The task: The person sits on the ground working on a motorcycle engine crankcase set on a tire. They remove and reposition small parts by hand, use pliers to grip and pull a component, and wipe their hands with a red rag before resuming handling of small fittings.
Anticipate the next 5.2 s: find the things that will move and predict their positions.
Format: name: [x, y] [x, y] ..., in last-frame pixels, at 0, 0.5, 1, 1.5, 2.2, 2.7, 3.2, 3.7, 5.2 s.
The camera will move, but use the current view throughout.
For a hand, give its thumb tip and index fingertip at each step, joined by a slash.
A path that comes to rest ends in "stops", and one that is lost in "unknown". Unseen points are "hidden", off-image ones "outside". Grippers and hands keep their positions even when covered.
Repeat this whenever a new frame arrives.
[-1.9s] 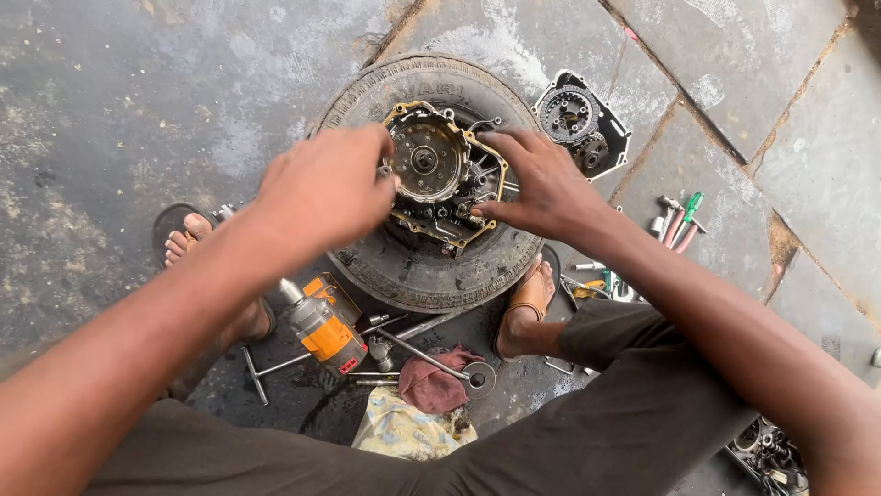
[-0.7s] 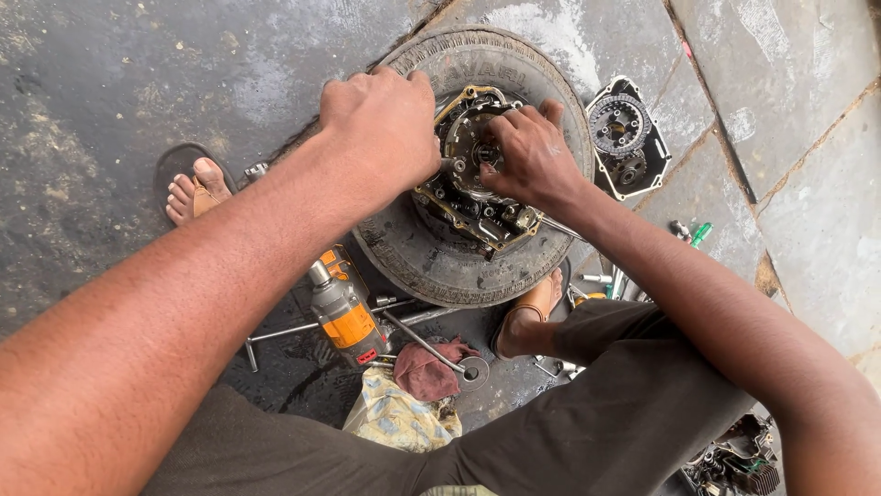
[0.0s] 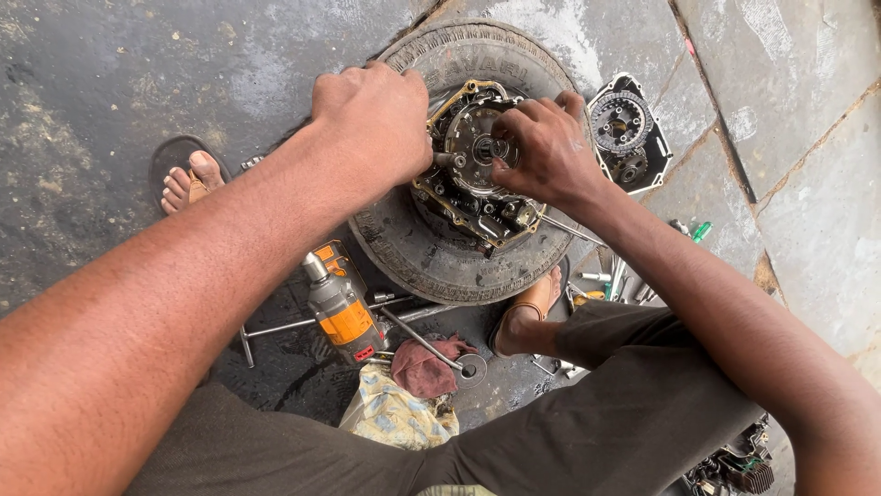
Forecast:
dark metal ring washer: [486, 150] [622, 165] [695, 106] hidden hidden hidden hidden hidden hidden
left hand: [412, 150]/[392, 101] [397, 151]/[379, 123] [397, 153]/[368, 108] [374, 157]/[348, 116] [388, 152]/[370, 101] [387, 153]/[362, 119] [391, 157]/[365, 125] stops
right hand: [495, 164]/[499, 130] [638, 179]/[606, 166] [698, 114]/[687, 104] [659, 169]/[662, 159] [672, 142]/[670, 132] [505, 169]/[512, 136] [513, 166]/[509, 151] [507, 174]/[497, 158] [499, 167]/[512, 150]

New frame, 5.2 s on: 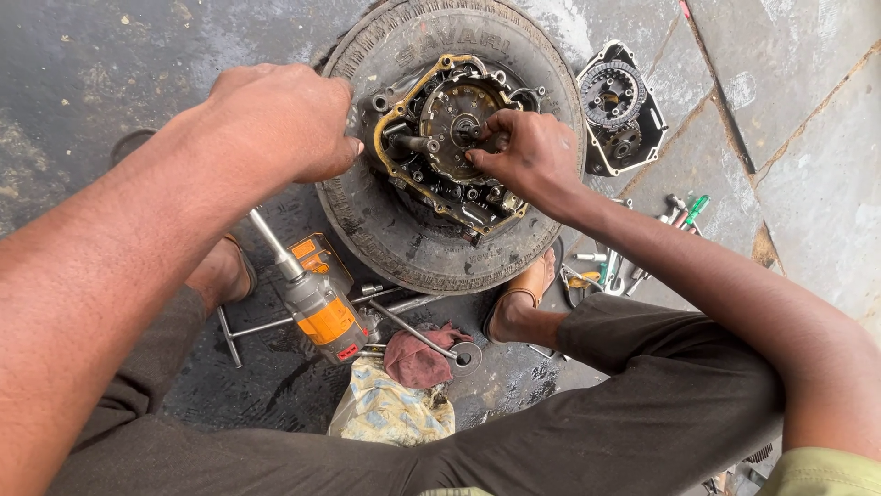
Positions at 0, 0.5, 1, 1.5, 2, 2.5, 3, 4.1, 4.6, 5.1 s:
left hand: [348, 152]/[325, 120] [346, 154]/[325, 116] [348, 153]/[326, 116] [451, 114]/[452, 55] [438, 124]/[464, 68] [443, 116]/[460, 67] [446, 114]/[461, 64] [407, 121]/[385, 56] [406, 129]/[388, 60] [402, 126]/[390, 62]
right hand: [474, 155]/[488, 137] [469, 157]/[485, 136] [501, 145]/[508, 148] [491, 124]/[498, 105] [486, 126]/[479, 114] [480, 117]/[476, 104] [478, 112]/[478, 108] [472, 119]/[484, 134] [467, 123]/[473, 126] [478, 123]/[487, 129]

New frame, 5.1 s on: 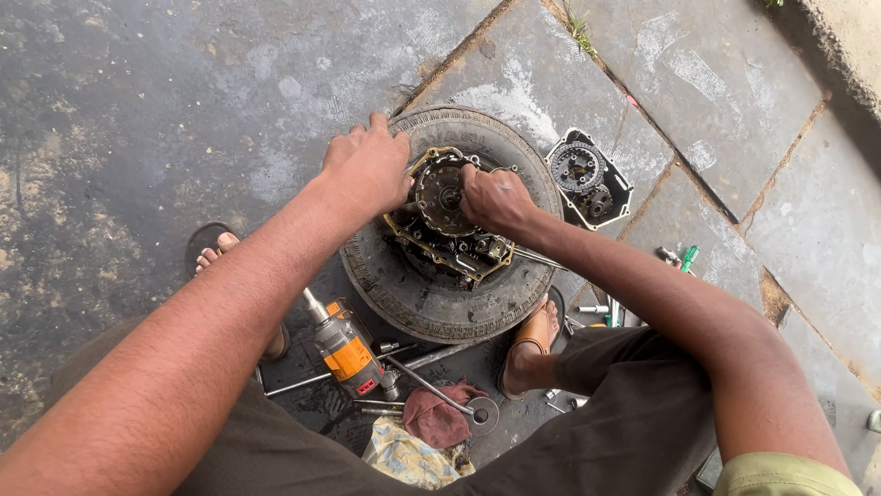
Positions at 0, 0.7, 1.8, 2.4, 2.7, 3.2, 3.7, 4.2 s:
small metal retaining clip: hidden hidden [613, 172] [625, 196] hidden hidden hidden hidden
left hand: [404, 187]/[392, 144] [399, 183]/[389, 146] [395, 189]/[390, 157] [391, 195]/[387, 164] [395, 192]/[391, 162] [390, 199]/[386, 164] stops
right hand: [469, 185]/[478, 189] [461, 196]/[480, 188] [615, 173]/[608, 171] [633, 189]/[635, 179] [625, 174]/[624, 164] [461, 215]/[466, 183] [459, 208]/[466, 186] [453, 219]/[462, 179]

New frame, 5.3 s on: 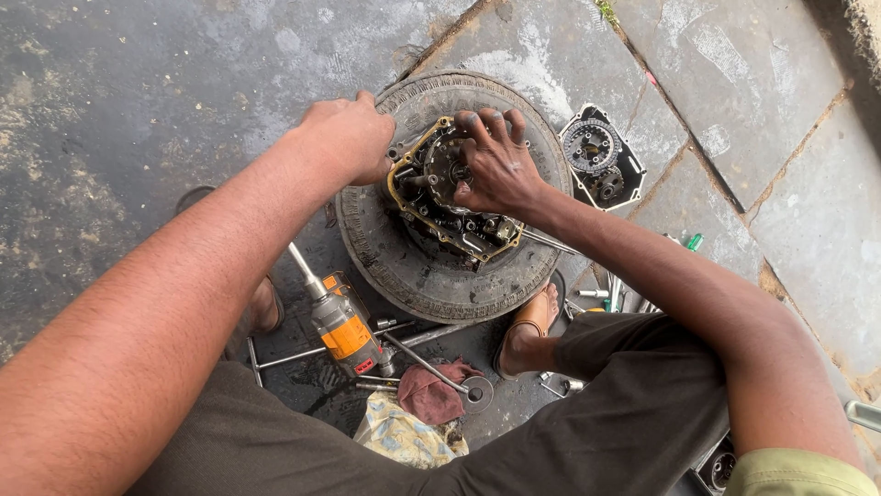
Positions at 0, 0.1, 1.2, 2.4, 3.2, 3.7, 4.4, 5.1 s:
small metal retaining clip: hidden hidden hidden [495, 192] [643, 167] hidden hidden hidden
left hand: [383, 166]/[371, 135] [383, 168]/[372, 135] [389, 165]/[377, 133] [501, 201]/[483, 210] [430, 147]/[424, 142] [415, 148]/[402, 139] [405, 151]/[391, 136] [404, 155]/[389, 134]
right hand: [454, 197]/[466, 154] [457, 196]/[471, 153] [468, 196]/[482, 151] [503, 201]/[502, 189] [645, 170]/[642, 161] [522, 161]/[527, 139] [454, 228]/[454, 122] [459, 230]/[458, 126]

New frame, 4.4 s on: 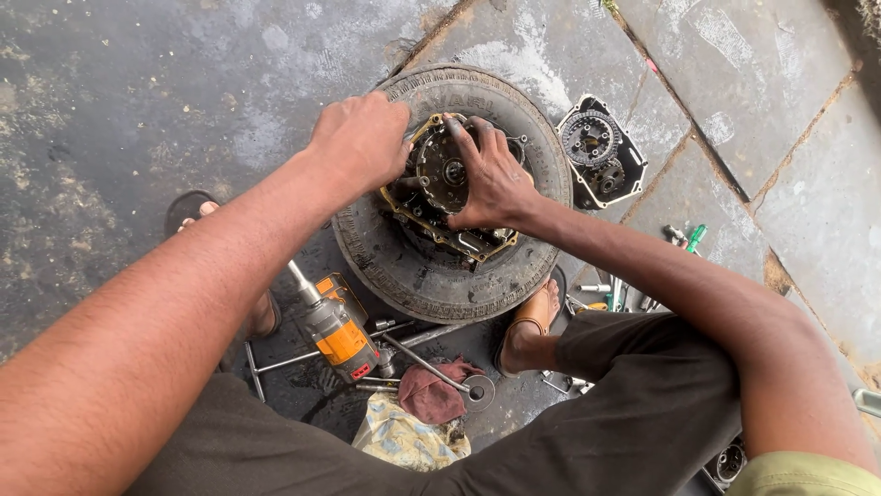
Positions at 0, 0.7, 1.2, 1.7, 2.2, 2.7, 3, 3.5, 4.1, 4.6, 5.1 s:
round metal clutch basket: [453, 169] [460, 170] [473, 171] [558, 153] [604, 160] [498, 174] [474, 173] [468, 170] [457, 172] stops
left hand: [403, 146]/[388, 131] [402, 150]/[386, 128] [395, 147]/[380, 126] [397, 148]/[376, 126] [388, 145]/[376, 127] [388, 143]/[373, 123] [391, 142]/[374, 118] [387, 142]/[370, 118] [385, 141]/[368, 117] [386, 146]/[369, 122] [394, 155]/[373, 133]
right hand: [454, 223]/[452, 115] [459, 224]/[457, 119] [474, 227]/[471, 118] [583, 175]/[548, 121] [628, 175]/[587, 143] [486, 236]/[489, 123] [477, 229]/[459, 124] [474, 227]/[457, 121] [470, 226]/[443, 128] [464, 228]/[440, 126] [458, 231]/[446, 123]

